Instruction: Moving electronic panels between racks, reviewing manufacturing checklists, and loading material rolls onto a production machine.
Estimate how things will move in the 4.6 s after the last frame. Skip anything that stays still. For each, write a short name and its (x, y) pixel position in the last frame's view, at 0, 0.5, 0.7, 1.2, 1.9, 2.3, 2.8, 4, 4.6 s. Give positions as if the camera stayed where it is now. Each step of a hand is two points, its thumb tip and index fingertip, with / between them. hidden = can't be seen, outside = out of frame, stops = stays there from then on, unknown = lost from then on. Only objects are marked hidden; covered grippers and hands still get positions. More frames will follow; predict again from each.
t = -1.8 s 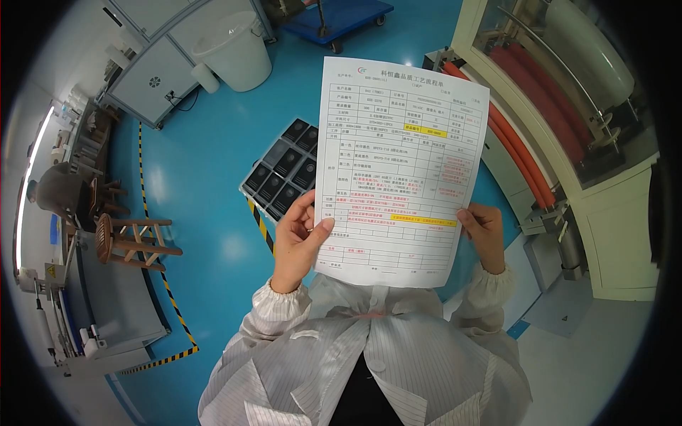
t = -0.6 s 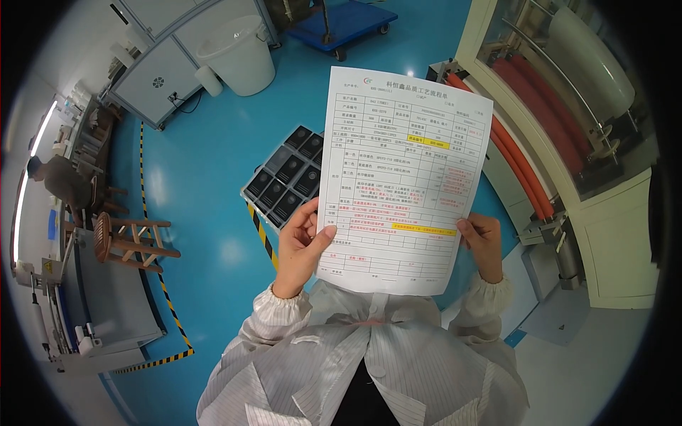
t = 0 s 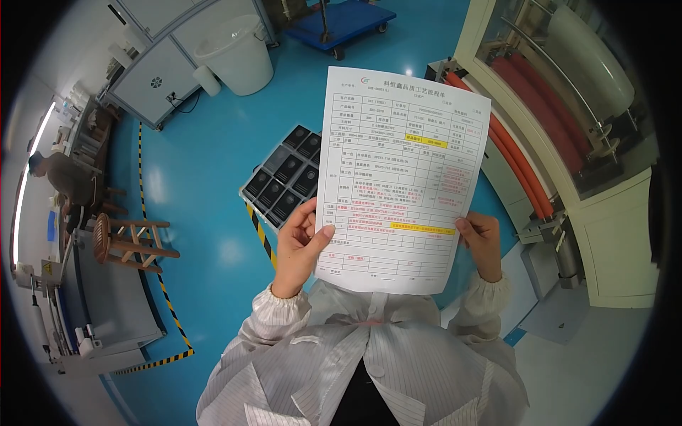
printed checklist sheet: (396, 183) (394, 180) (397, 178) (398, 176) (404, 173) (404, 173) (398, 169) (288, 174) (296, 190)
clear plastic film piece: hidden hidden hidden hidden hidden hidden hidden (456, 257) (476, 279)
left hand: (333, 227)/(324, 199) (332, 226)/(324, 198) (333, 225)/(326, 198) (335, 223)/(329, 197) (350, 233)/(344, 205) (349, 233)/(342, 202) (349, 229)/(343, 201) (285, 220)/(281, 215) (266, 212)/(260, 206)
right hand: (459, 219)/(451, 223) (458, 217)/(451, 223) (458, 215)/(451, 222) (459, 214)/(451, 221) (458, 212)/(453, 223) (458, 211)/(454, 223) (465, 208)/(457, 220) (483, 217)/(472, 225) (510, 247)/(498, 253)

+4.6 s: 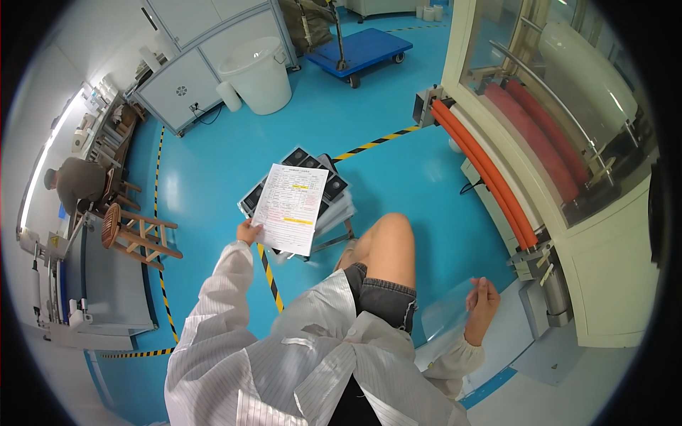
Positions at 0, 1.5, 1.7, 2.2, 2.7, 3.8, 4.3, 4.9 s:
printed checklist sheet: (290, 208) (287, 198) (287, 198) (282, 191) stops
clear plastic film piece: (445, 309) (435, 329) (421, 279) (368, 115) (390, 59) (264, 37) (245, 48) hidden
left hand: (261, 225)/(257, 219) (316, 228)/(308, 209) (318, 234)/(310, 215) (335, 146)/(329, 139) (397, 71)/(399, 66) (270, 34)/(266, 36) (240, 47)/(234, 50) (317, 58)/(327, 52)
right hand: (486, 278)/(472, 284) (470, 291)/(459, 298) (452, 240)/(441, 249) (376, 91)/(373, 109) (395, 14)/(384, 28) (320, 33)/(322, 36) (302, 28)/(305, 31) (192, 123)/(196, 129)

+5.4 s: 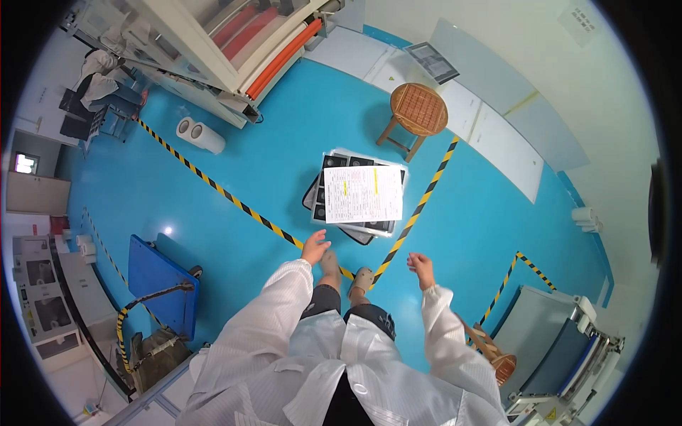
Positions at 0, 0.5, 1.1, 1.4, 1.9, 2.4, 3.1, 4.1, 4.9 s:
printed checklist sheet: (363, 194) (367, 193) (429, 202) (431, 205) (409, 207) (375, 178) (369, 184) (370, 179) (374, 180)
strip of three black panels: hidden hidden (357, 192) (358, 188) (358, 186) (324, 208) (365, 182) (370, 186) (371, 186)
left hand: (329, 244)/(324, 231) (333, 221)/(327, 210) (353, 212)/(335, 197) (354, 179)/(346, 160) (352, 170)/(353, 165) (318, 196)/(322, 196) (346, 158)/(343, 150) (320, 175)/(318, 188) (320, 189)/(317, 204)
right hand: (413, 254)/(410, 254) (397, 215)/(408, 216) (442, 244)/(443, 244) (444, 248)/(444, 248) (434, 247)/(434, 246) (403, 210)/(400, 213) (394, 218)/(398, 230) (397, 193)/(398, 199) (400, 198)/(399, 206)

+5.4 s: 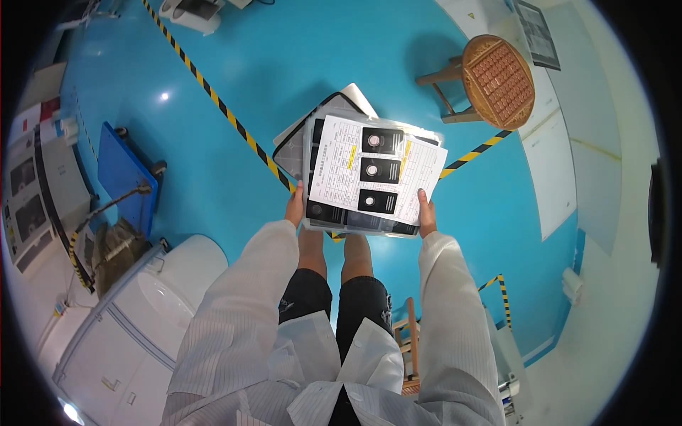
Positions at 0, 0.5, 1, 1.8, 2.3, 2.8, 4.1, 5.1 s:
printed checklist sheet: (376, 170) (368, 163) (339, 155) (105, 162) (95, 143) (115, 174) (130, 187) (94, 176)
stack of black panel sheets: (368, 179) (357, 171) (350, 166) (130, 163) (113, 142) (123, 177) (124, 183) (124, 183)
strip of three black panels: (379, 170) (375, 164) (359, 157) (114, 159) (100, 139) (111, 174) (122, 183) (96, 178)
left hand: (295, 181)/(302, 191) (294, 150)/(302, 159) (327, 134)/(314, 125) (131, 172)/(133, 169) (121, 158)/(129, 161) (130, 195)/(135, 198) (138, 194)/(137, 192) (118, 130)/(122, 127)
right hand: (422, 190)/(421, 187) (417, 193)/(409, 194) (414, 203)/(408, 199) (177, 148)/(197, 138) (129, 112)/(142, 105) (132, 156)/(142, 150) (172, 136)/(177, 140) (108, 90)/(116, 90)

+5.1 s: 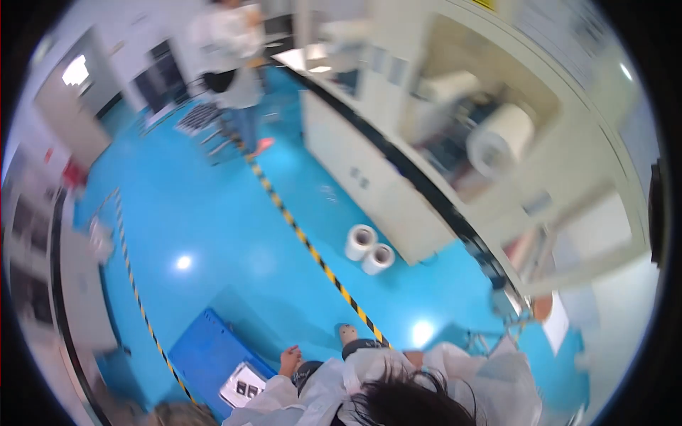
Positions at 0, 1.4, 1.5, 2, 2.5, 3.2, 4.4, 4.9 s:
cream machine door with window: (570, 234) (579, 217) (580, 217) (574, 265) (609, 251) stops
metal hex key: hidden hidden hidden hidden hidden (501, 256) (547, 213) (543, 220)
left hand: (300, 351)/(299, 347) (357, 228)/(357, 226) (382, 220)/(381, 220) (414, 222)/(413, 226) (421, 217)/(416, 219) (502, 251)/(495, 257) (456, 247)/(455, 248) (459, 251)/(457, 252)
right hand: (372, 325)/(374, 326) (540, 203)/(536, 207) (540, 203)/(537, 207) (523, 300)/(518, 300) (507, 382)/(504, 386) (502, 261)/(499, 259) (551, 217)/(550, 217) (549, 225)/(550, 218)

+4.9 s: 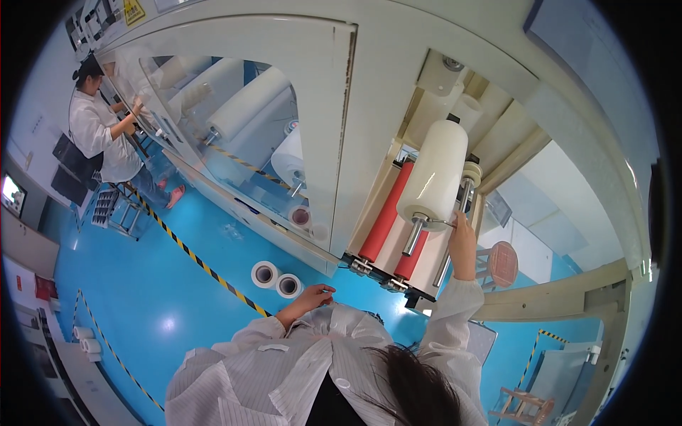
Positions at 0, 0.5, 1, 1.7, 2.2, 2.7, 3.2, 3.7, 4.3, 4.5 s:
metal hex key: (442, 223) hidden hidden (487, 232) (439, 232) (422, 267) (387, 235) hidden hidden hidden
round metal shaft collar: (421, 217) (421, 217) (421, 217) (421, 217) (417, 227) (400, 262) (366, 231) (360, 234) hidden hidden
glossy white film roll: (435, 174) (435, 174) (435, 174) (435, 174) (435, 174) (435, 174) (435, 174) (435, 174) (423, 186) (414, 211)
left hand: (331, 293)/(334, 291) (329, 290)/(333, 288) (333, 290)/(336, 288) (369, 314)/(389, 305) outside outside outside (245, 315)/(285, 300) (340, 291)/(343, 283) (347, 276)/(351, 270)
right hand: (456, 227)/(455, 216) (466, 202)/(463, 192) (442, 203)/(435, 194) (473, 223)/(464, 220) (423, 235)/(429, 222) (406, 271)/(412, 258) (374, 229)/(374, 232) (363, 223)/(366, 223) (423, 225)/(418, 228) (421, 251)/(413, 258)

